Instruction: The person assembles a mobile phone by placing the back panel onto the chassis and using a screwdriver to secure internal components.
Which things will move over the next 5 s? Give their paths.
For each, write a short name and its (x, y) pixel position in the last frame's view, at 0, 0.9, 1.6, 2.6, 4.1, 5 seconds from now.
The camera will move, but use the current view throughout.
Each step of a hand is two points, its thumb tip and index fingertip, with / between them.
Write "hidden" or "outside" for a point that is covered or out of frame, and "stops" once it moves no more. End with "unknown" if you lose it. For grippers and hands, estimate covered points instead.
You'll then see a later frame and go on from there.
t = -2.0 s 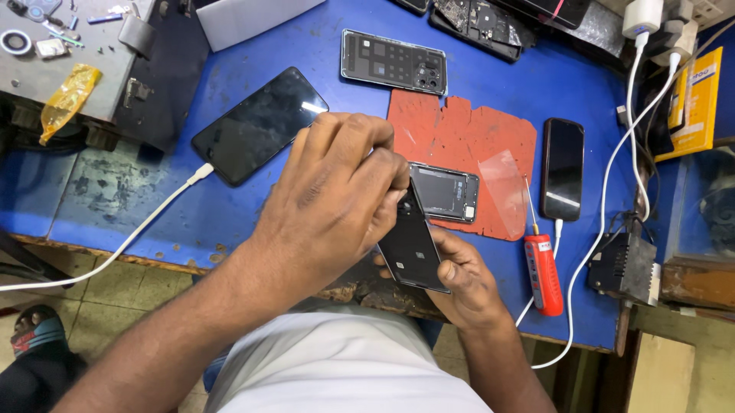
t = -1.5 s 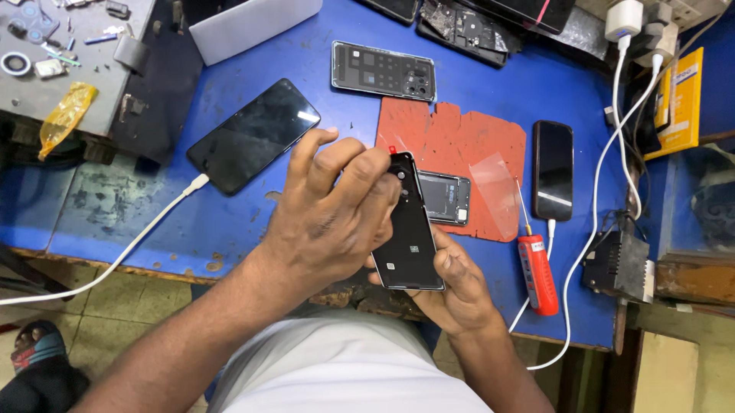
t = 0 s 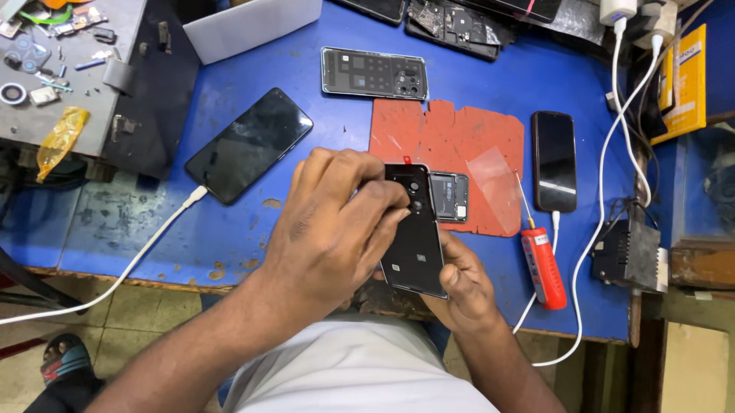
phone back panel, light blue with black inside: (411, 229) (406, 234) (430, 214) (408, 233) (467, 209) (404, 202)
left hand: (402, 219)/(399, 197) (397, 208)/(395, 197) (320, 215)/(316, 204) (384, 225)/(397, 194) (288, 201)/(302, 194) (364, 229)/(366, 179)
right hand: (449, 261)/(403, 218) (420, 276)/(405, 218) (495, 237)/(412, 208) (446, 269)/(399, 220) (515, 262)/(458, 193) (429, 244)/(409, 211)

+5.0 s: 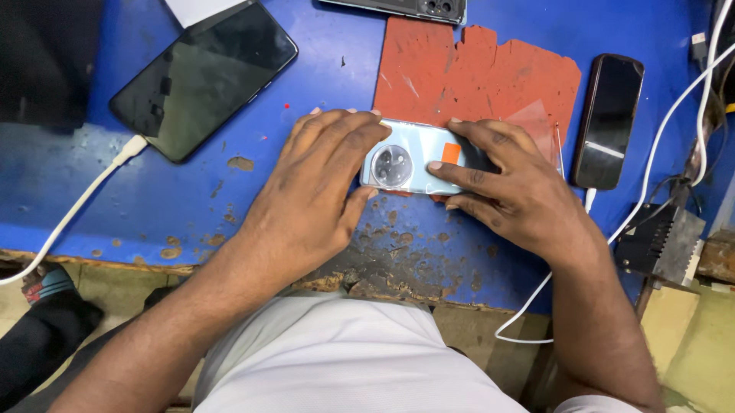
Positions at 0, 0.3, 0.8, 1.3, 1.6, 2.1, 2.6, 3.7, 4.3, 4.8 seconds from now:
phone back panel, light blue with black inside: (427, 159) (426, 161) (427, 159) (431, 151) (435, 147) (433, 148) (430, 147) (443, 155) (439, 164) (467, 156)
open phone chassis: hidden hidden hidden (428, 169) (431, 165) (430, 165) (423, 166) hidden hidden (476, 188)
left hand: (370, 194)/(381, 128) (372, 194)/(383, 126) (374, 192)/(385, 126) (386, 175)/(402, 135) (388, 169)/(402, 132) (388, 170)/(400, 133) (385, 171)/(400, 131) (383, 190)/(395, 134) (379, 196)/(404, 106) (386, 196)/(377, 43)
right hand: (449, 210)/(431, 169) (447, 210)/(429, 170) (443, 203)/(431, 169) (458, 184)/(450, 151) (444, 168)/(454, 148) (440, 168)/(451, 150) (432, 170)/(442, 152) (434, 197)/(433, 175) (442, 213)/(456, 136) (470, 229)/(490, 140)

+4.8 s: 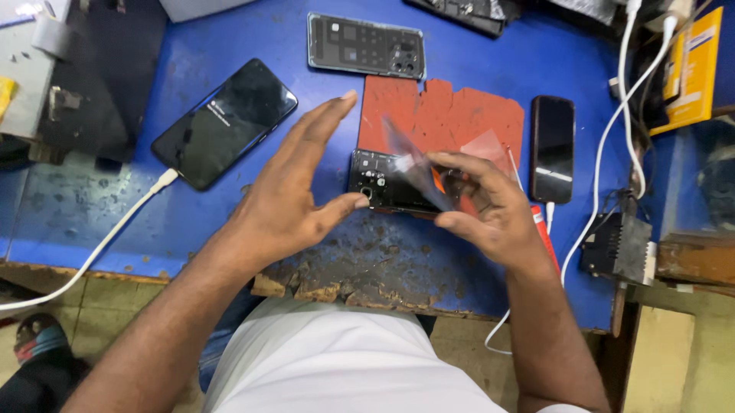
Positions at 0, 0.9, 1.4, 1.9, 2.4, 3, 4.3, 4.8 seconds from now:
phone back panel, light blue with black inside: (423, 172) (373, 218) (368, 224) (365, 226) (373, 246) (370, 252) (374, 249) (372, 244)
left hand: (363, 205)/(345, 94) (363, 206)/(374, 181) (356, 211)/(368, 180) (356, 212)/(368, 185) (377, 238)/(399, 200) (377, 245)/(404, 205) (377, 233)/(404, 198) (374, 225)/(395, 193)
right hand: (432, 227)/(439, 160) (432, 215)/(357, 196) (423, 226)/(357, 205) (383, 253)/(364, 211) (434, 217)/(443, 193) (410, 202)/(421, 203) (407, 207)/(420, 203) (399, 222)/(416, 215)

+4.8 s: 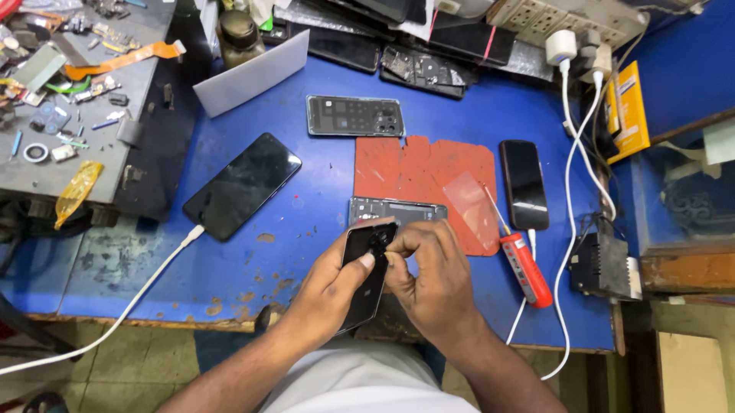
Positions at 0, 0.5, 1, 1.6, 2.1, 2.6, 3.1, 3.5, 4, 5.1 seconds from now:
phone back panel, light blue with black inside: (365, 275) (348, 265) (338, 253) (315, 233) (312, 239) (317, 244) (325, 251) (348, 276) (358, 283) (357, 282)
long red adhesive liner strip: hidden (389, 245) (382, 265) (421, 299) (501, 325) (498, 289) (495, 253) (492, 225) stops
left hand: (366, 259)/(383, 230) (346, 240)/(367, 225) (334, 229)/(354, 211) (308, 210)/(326, 197) (305, 210)/(323, 198) (278, 209)/(333, 200) (280, 212)/(347, 205) (310, 243)/(370, 215) (333, 251)/(380, 225) (329, 249)/(381, 225)
right hand: (386, 252)/(399, 244) (414, 261)/(415, 251) (443, 266)/(443, 256) (509, 308)/(506, 293) (629, 356)/(618, 327) unknown

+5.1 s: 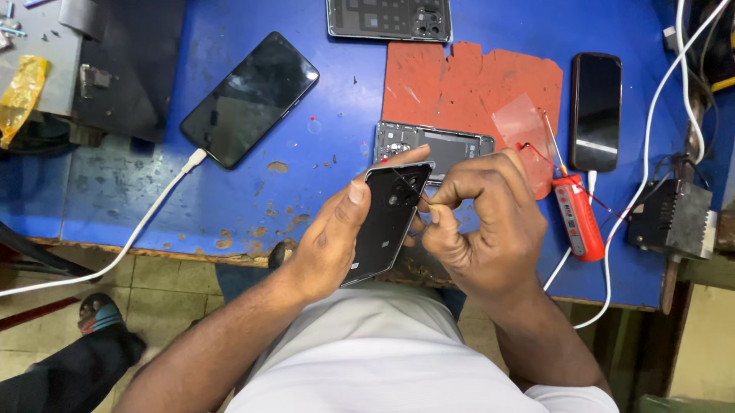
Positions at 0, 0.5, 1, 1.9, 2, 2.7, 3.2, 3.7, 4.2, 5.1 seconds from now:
phone back panel, light blue with black inside: (385, 224) (380, 222) (374, 219) (358, 205) (355, 205) (343, 200) (349, 202) (351, 214) (350, 221) (353, 224)
red electric screwdriver: (578, 217) (578, 217) (578, 217) (578, 217) (578, 217) (571, 194) (602, 202) (526, 222) (468, 216) (467, 220)
short thin dark liner strip: (413, 190) (420, 199) (460, 243) hidden hidden hidden hidden hidden hidden hidden
left hand: (353, 182)/(419, 156) (346, 178)/(418, 151) (338, 171)/(411, 146) (311, 150)/(386, 134) (311, 150)/(379, 132) (360, 194)/(363, 132) (365, 196)/(368, 139) (366, 201)/(374, 168) (364, 209)/(371, 181) (366, 213)/(371, 184)
right hand: (422, 201)/(448, 199) (446, 213)/(468, 212) (468, 231)/(488, 232) (525, 184)/(512, 181) (525, 180)/(522, 171) (548, 207)/(588, 172) (618, 181)/(593, 153) (501, 224)/(522, 191) (460, 222)/(466, 190) (458, 225)/(467, 192)

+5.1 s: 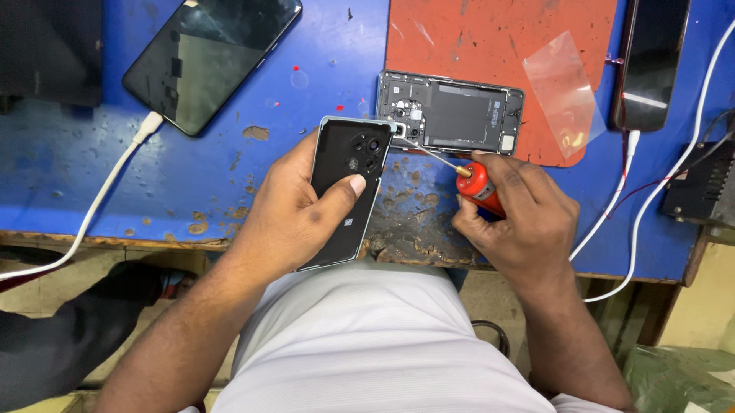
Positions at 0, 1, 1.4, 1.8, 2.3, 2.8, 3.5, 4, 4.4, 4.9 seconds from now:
phone back panel, light blue with black inside: (342, 193) (341, 190) (341, 190) (342, 190) (341, 189) (340, 188) (322, 156) (299, 129) (282, 124) (278, 118)
red electric screwdriver: (480, 188) (474, 198) (472, 199) (470, 202) (468, 202) (464, 208) (457, 226) (463, 229) (469, 223) (464, 228)
left hand: (358, 179)/(366, 143) (355, 177)/(360, 146) (355, 178)/(360, 147) (356, 175)/(360, 139) (355, 174)/(358, 142) (354, 171)/(357, 136) (336, 134)/(336, 98) (313, 108)/(301, 68) (286, 102)/(266, 55) (280, 102)/(253, 58)
right hand: (467, 191)/(483, 154) (465, 200)/(473, 167) (462, 200)/(471, 168) (463, 202)/(468, 172) (464, 202)/(468, 172) (463, 204)/(463, 180) (455, 226)/(455, 199) (456, 225)/(464, 198) (461, 225)/(474, 189) (456, 232)/(467, 194)

